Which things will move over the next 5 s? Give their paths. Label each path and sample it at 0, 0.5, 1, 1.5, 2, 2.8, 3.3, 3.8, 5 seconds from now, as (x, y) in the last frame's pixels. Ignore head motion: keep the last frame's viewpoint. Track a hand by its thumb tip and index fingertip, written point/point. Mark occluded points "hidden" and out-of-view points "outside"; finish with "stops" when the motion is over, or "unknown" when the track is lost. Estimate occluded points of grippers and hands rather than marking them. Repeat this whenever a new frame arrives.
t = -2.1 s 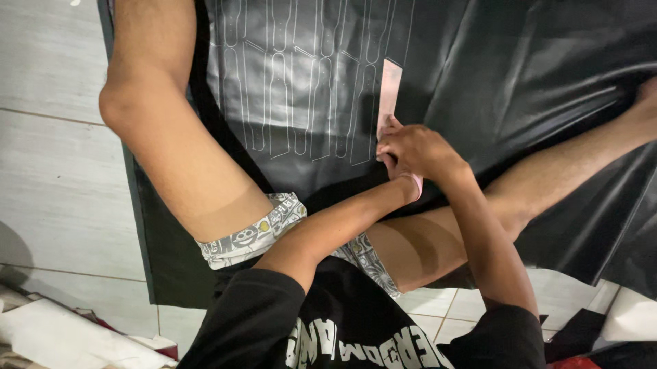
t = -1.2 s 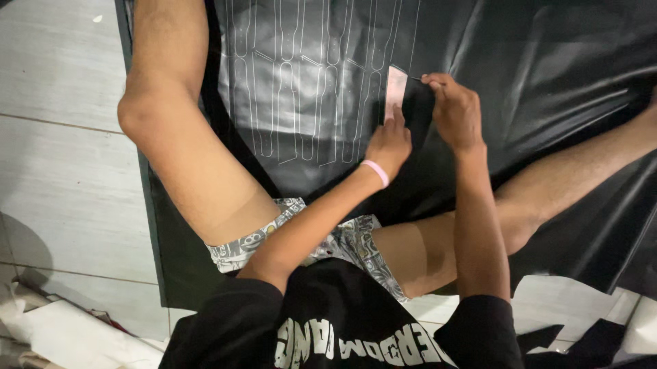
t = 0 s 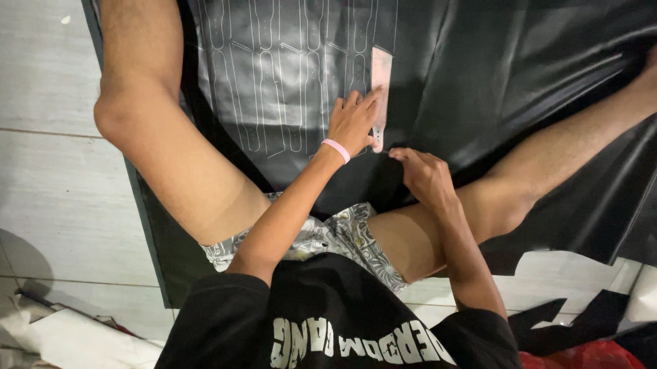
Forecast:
long pink strap template with holes: (380, 99) (379, 99) (379, 98) (355, 58) outside stops
thin marking pen: (388, 153) (387, 142) (394, 129) (437, 118) hidden hidden hidden hidden hidden
left hand: (370, 146)/(380, 92) (373, 147)/(379, 94) (371, 146)/(387, 113) (352, 77)/(349, 56) (323, 119)/(321, 106) outside (203, 209)/(170, 205) (218, 148)/(179, 141) outside
right hand: (404, 158)/(396, 153) (404, 150)/(397, 145) (413, 134)/(403, 129) (462, 125)/(450, 121) (474, 120)/(468, 119) (403, 108)/(433, 92) (396, 110)/(427, 94) (397, 115)/(424, 102) outside

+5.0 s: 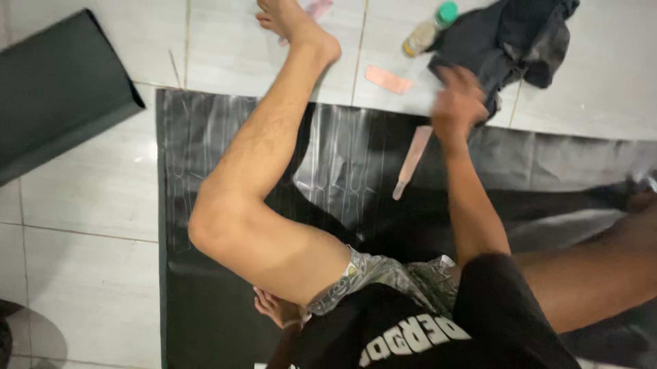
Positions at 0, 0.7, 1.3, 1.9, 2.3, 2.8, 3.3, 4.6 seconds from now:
long pink strap template with holes: (412, 162) (412, 162) (399, 157) stops
left hand: (285, 62)/(262, 58) (242, 261)/(236, 263) (385, 180)/(383, 153) (387, 197)/(392, 152) (387, 198)/(392, 153) (387, 198)/(391, 153) (399, 180)/(402, 154) (405, 173)/(405, 161)
right hand: (444, 86)/(450, 64) (450, 134)/(469, 126) (393, 195)/(407, 163) (390, 200)/(404, 169) (389, 200)/(404, 169) (388, 199)/(403, 168) (437, 154)/(448, 139) (431, 117)/(425, 117)

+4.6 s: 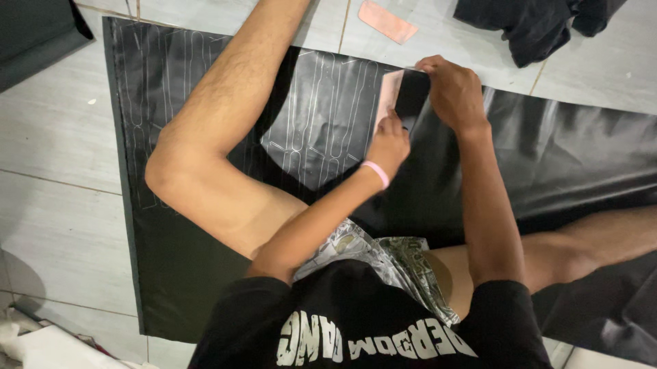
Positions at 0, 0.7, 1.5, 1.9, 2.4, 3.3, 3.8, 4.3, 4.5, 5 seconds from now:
long pink strap template with holes: (385, 113) (384, 117) (384, 116) (354, 101) (405, 137) (403, 122) stops
thin marking pen: (413, 69) (375, 168) (388, 149) (432, 154) hidden hidden hidden hidden hidden hidden
left hand: (394, 135)/(395, 122) (369, 155)/(369, 140) (369, 157)/(384, 129) (353, 121)/(349, 104) (393, 142)/(402, 145) (388, 156)/(399, 117) (387, 155)/(400, 116) (402, 142)/(410, 115) (388, 141)/(414, 122) (389, 146)/(410, 123)
right hand: (426, 68)/(419, 68) (386, 179)/(382, 174) (398, 159)/(392, 156) (448, 162)/(442, 156) (419, 175)/(430, 158) (396, 174)/(409, 147) (396, 172)/(408, 146) (450, 130)/(457, 118) (411, 150)/(405, 137) (424, 117)/(415, 108)

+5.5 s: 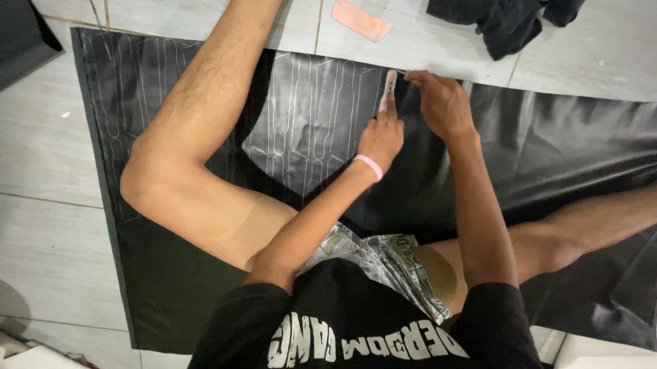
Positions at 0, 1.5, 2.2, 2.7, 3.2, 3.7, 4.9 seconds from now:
long pink strap template with holes: (386, 113) (384, 120) (384, 119) (384, 119) (342, 115) (407, 124) (404, 120)
thin marking pen: (403, 72) (380, 168) (400, 97) (402, 84) hidden hidden hidden
left hand: (399, 124)/(394, 116) (369, 146)/(377, 130) (368, 141)/(389, 127) (370, 138)/(392, 127) (347, 121)/(341, 103) (391, 146)/(402, 129) (393, 161)/(399, 113)
right hand: (420, 82)/(412, 76) (394, 179)/(386, 173) (414, 102)/(408, 98) (415, 86)/(409, 83) (477, 147)/(469, 143) (408, 177)/(419, 151) (395, 172)/(408, 146)

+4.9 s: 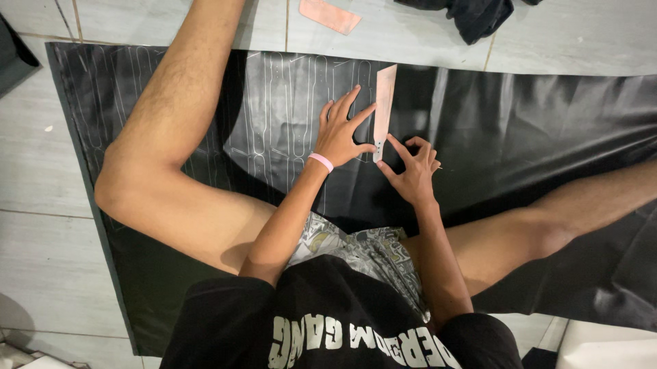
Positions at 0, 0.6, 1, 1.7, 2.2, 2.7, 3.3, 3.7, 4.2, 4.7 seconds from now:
long pink strap template with holes: (383, 113) (384, 113) (384, 115) (383, 111) (383, 115) (384, 114) (383, 114) (361, 109) (406, 124) (402, 117)
thin marking pen: hidden hidden hidden (407, 67) (385, 170) (390, 158) (389, 151) (415, 140) hidden hidden
left hand: (375, 155)/(376, 107) (379, 150)/(396, 128) (377, 152)/(394, 129) (397, 131)/(390, 115) (375, 154)/(378, 124) (376, 156)/(370, 136) (374, 157)/(381, 130) (365, 143)/(365, 122) (395, 132)/(400, 137) (390, 152)/(394, 116)
right hand: (378, 166)/(389, 138) (384, 152)/(377, 147) (388, 148)/(384, 142) (424, 67)/(416, 64) (397, 182)/(389, 174) (406, 170)/(397, 162) (403, 159)/(397, 154) (431, 151)/(425, 147) (447, 148)/(448, 141) (402, 169)/(412, 137)

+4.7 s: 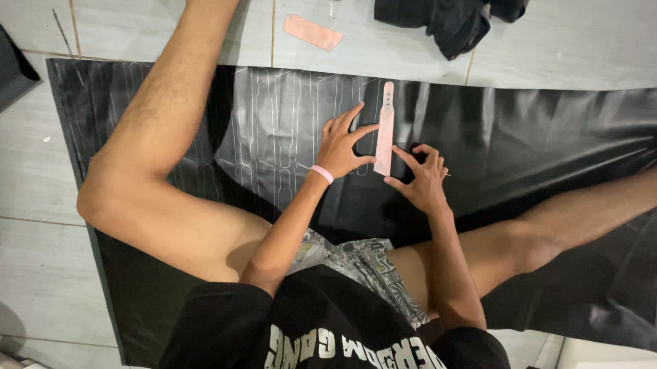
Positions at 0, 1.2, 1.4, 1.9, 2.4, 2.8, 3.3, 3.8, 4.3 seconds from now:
thin marking pen: hidden hidden hidden hidden (394, 82) (399, 101) (382, 177) (382, 178) (405, 128)
left hand: (374, 164)/(377, 129) (375, 167)/(378, 132) (390, 151)/(389, 125) (375, 154)/(395, 135) (394, 144)/(396, 124) (386, 140)/(386, 130) (374, 162)/(378, 133) stops
right hand: (387, 181)/(395, 150) (387, 179)/(396, 151) (414, 154)/(429, 136) (383, 165)/(382, 165) (413, 84)/(402, 80) (417, 122)/(407, 110) (397, 188)/(389, 181) (399, 190)/(392, 184) (421, 141)/(413, 133)

